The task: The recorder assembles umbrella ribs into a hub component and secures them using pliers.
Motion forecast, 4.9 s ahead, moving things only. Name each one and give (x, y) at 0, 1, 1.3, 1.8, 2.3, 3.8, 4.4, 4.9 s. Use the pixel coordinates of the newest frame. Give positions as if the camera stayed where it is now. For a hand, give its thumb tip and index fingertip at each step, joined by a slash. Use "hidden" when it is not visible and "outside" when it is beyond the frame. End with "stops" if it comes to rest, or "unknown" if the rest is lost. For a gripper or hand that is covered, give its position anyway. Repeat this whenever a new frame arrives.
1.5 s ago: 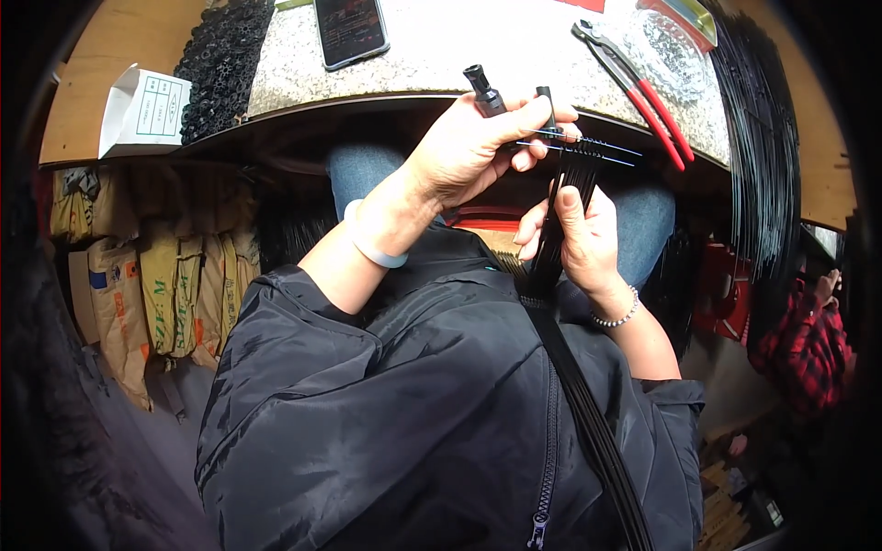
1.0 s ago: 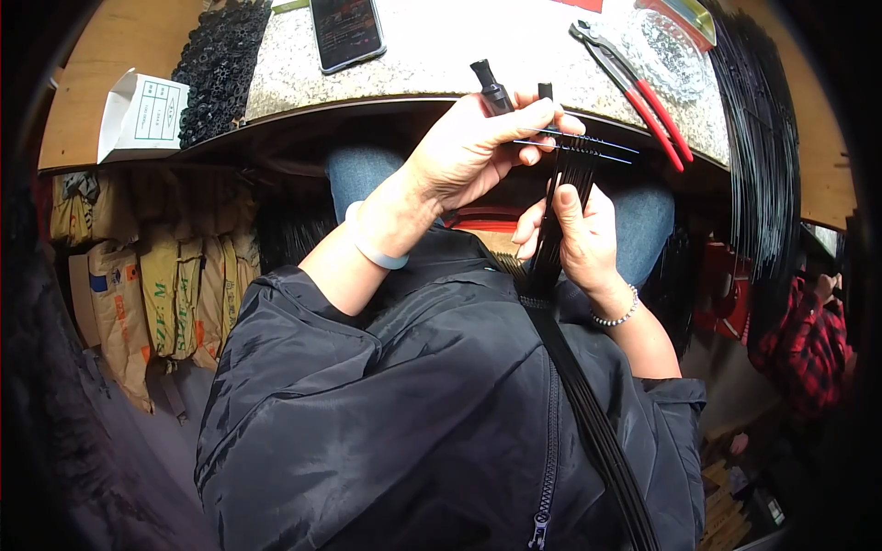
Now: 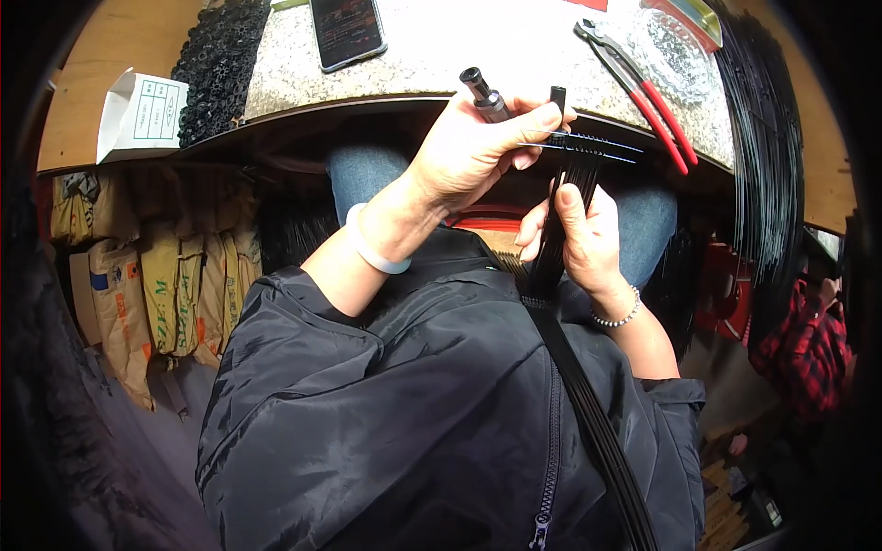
black plastic tubular hub: (485, 95) (474, 135) (474, 131) (481, 128) (487, 118) (446, 113) (563, 74) (563, 79)
left hand: (551, 117)/(566, 115) (554, 158)/(555, 115) (552, 157)/(563, 126) (544, 156)/(548, 139) (545, 146)/(551, 132) (500, 124)/(490, 72) (569, 51)/(596, 72) (565, 66)/(580, 70)
right hand: (567, 180)/(544, 185) (561, 185)/(535, 177) (571, 181)/(531, 186) (582, 172)/(529, 203) (590, 170)/(521, 210) (586, 162)/(534, 224) stops

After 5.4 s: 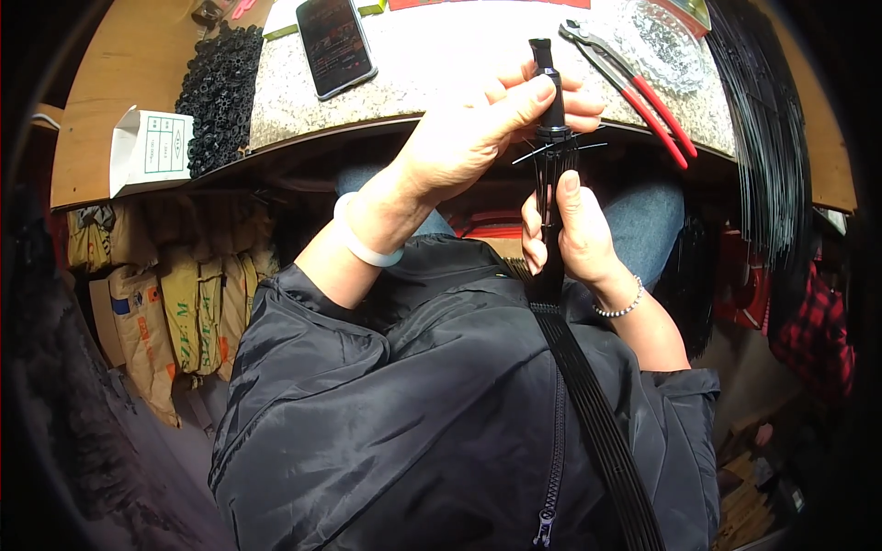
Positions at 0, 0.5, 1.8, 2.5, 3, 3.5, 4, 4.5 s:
bundle of black umbrella ribs: (547, 292) hidden (540, 292) (541, 291) (546, 305) (547, 301) (571, 251) (579, 131)
black plastic tubular hub: (549, 90) (544, 86) (567, 107) (566, 107) (582, 128) (577, 120) (608, 156) (573, 6)
left hand: (549, 80)/(574, 76) (548, 112)/(568, 117) (557, 173)/(580, 121) (560, 174)/(576, 123) (563, 207)/(571, 142) (563, 196)/(576, 140) (571, 210)/(599, 182) (526, 33)/(581, 42)

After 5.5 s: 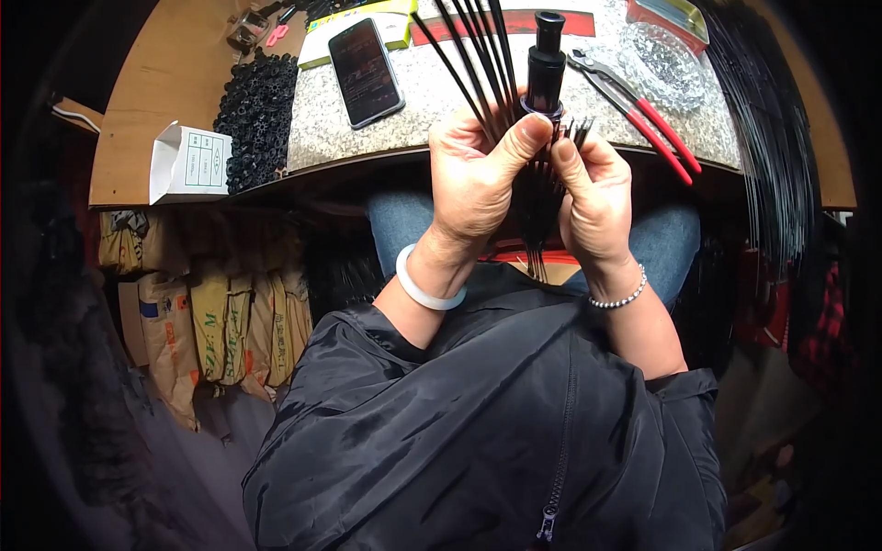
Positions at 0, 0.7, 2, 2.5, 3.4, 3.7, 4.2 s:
bundle of black umbrella ribs: (524, 172) (527, 179) (521, 172) (490, 139) (487, 139) (490, 139) (428, 120)
black plastic tubular hub: (544, 72) (536, 73) (518, 80) (483, 45) (492, 67) (492, 62) (393, 59)
left hand: (542, 120)/(546, 92) (546, 124)/(530, 91) (515, 134)/(531, 96) (449, 83)/(512, 66) (542, 114)/(548, 82) (545, 105)/(556, 77) (489, 86)/(502, 57)
right hand: (559, 145)/(545, 137) (550, 145)/(544, 131) (545, 138)/(531, 139) (506, 160)/(500, 140) (529, 148)/(543, 126) (549, 150)/(558, 147) (644, 127)/(658, 123)

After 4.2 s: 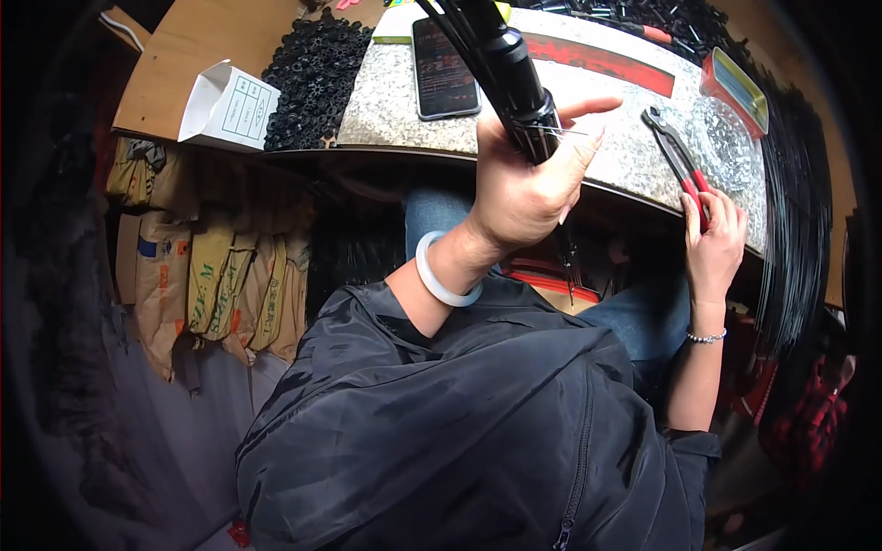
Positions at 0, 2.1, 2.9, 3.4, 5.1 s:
bundle of black umbrella ribs: (526, 141) (566, 179) (578, 180) (593, 184) (566, 174)
black plastic tubular hub: (510, 69) (591, 105) (615, 121) (625, 120) (594, 108)
red-handled pliers: (682, 165) (648, 280) (684, 254) (724, 168) (674, 249)
left hand: (595, 130)/(612, 105) (626, 175)/(641, 153) (606, 183)/(644, 162) (643, 181)/(659, 166) (617, 169)/(641, 155)
right hand: (693, 196)/(706, 195) (647, 375)/(643, 312) (688, 296)/(709, 312) (631, 223)/(649, 181) (679, 325)/(707, 318)

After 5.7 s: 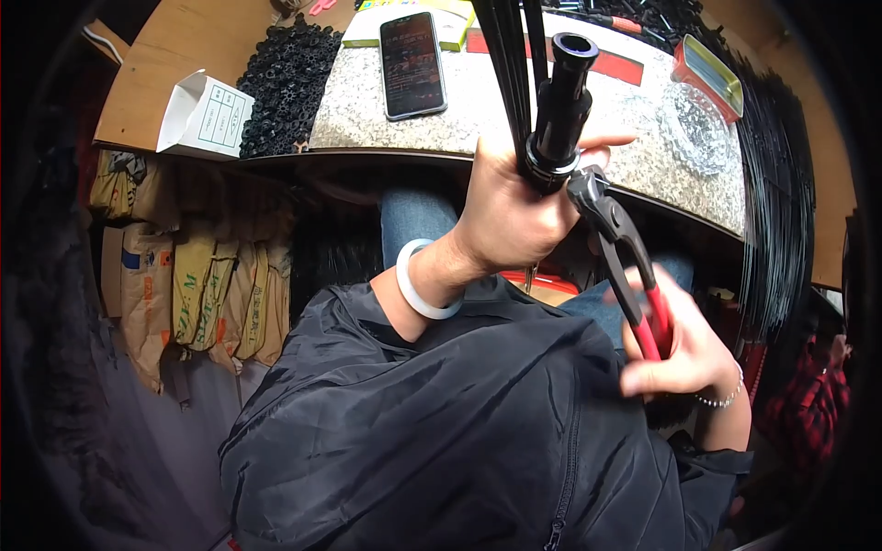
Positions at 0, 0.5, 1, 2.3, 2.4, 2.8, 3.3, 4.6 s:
bundle of black umbrella ribs: (535, 171) (545, 168) (544, 170) (544, 155) (544, 155) (547, 161) (551, 165) (564, 180)
black plastic tubular hub: (561, 110) (576, 115) (574, 113) (568, 103) (568, 103) (570, 108) (572, 113) (590, 129)
red-handled pliers: (627, 262) (648, 235) (637, 239) (692, 115) (695, 111) (694, 114) (768, 142) (616, 330)
left hand: (600, 160)/(624, 140) (609, 165)/(633, 140) (602, 161)/(628, 147) (596, 150)/(617, 134) (598, 151)/(621, 133) (604, 151)/(624, 132) (611, 158)/(630, 137) (626, 188)/(639, 154)
right hand: (633, 375)/(626, 296) (656, 304)/(674, 249) (655, 304)/(647, 226) (709, 138)/(714, 136) (715, 138)/(716, 134) (715, 139)/(716, 130) (734, 129)/(719, 123) (599, 210)/(625, 185)

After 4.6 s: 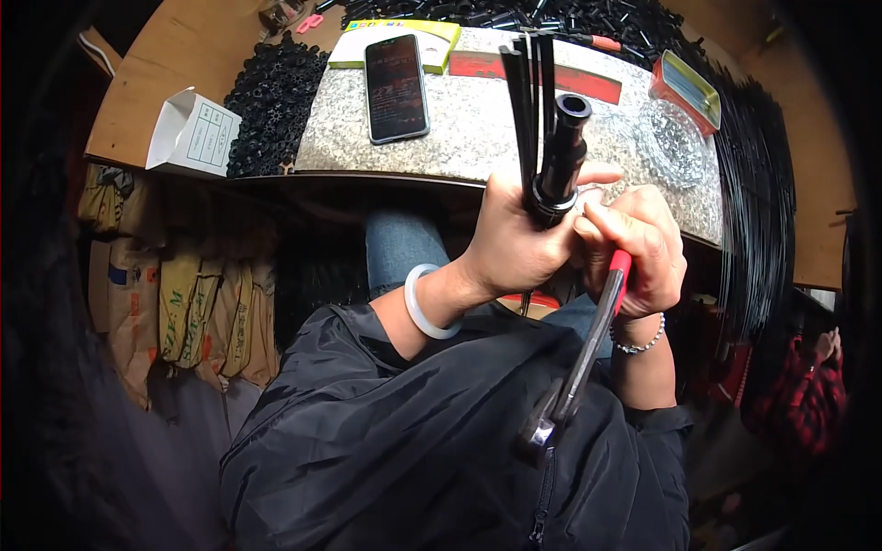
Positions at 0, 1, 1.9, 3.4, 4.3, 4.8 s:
bundle of black umbrella ribs: (537, 204) (537, 207) (502, 175) (406, 143) (657, 311) (693, 185)
black plastic tubular hub: (562, 154) (562, 156) (516, 114) (365, 92) hidden hidden
red-handled pliers: (590, 344) (630, 315) (605, 242) (601, 175) (539, 145) (539, 145)
left hand: (597, 209)/(610, 175) (604, 219)/(609, 186) (556, 178)/(578, 146) (466, 114)/(491, 77) (582, 302)/(583, 291) (635, 225)/(650, 204)
right hand: (571, 232)/(595, 209) (562, 212)/(589, 195) (631, 297)/(603, 252) (622, 223)/(626, 194) (616, 290)/(602, 298) (698, 223)/(663, 153)

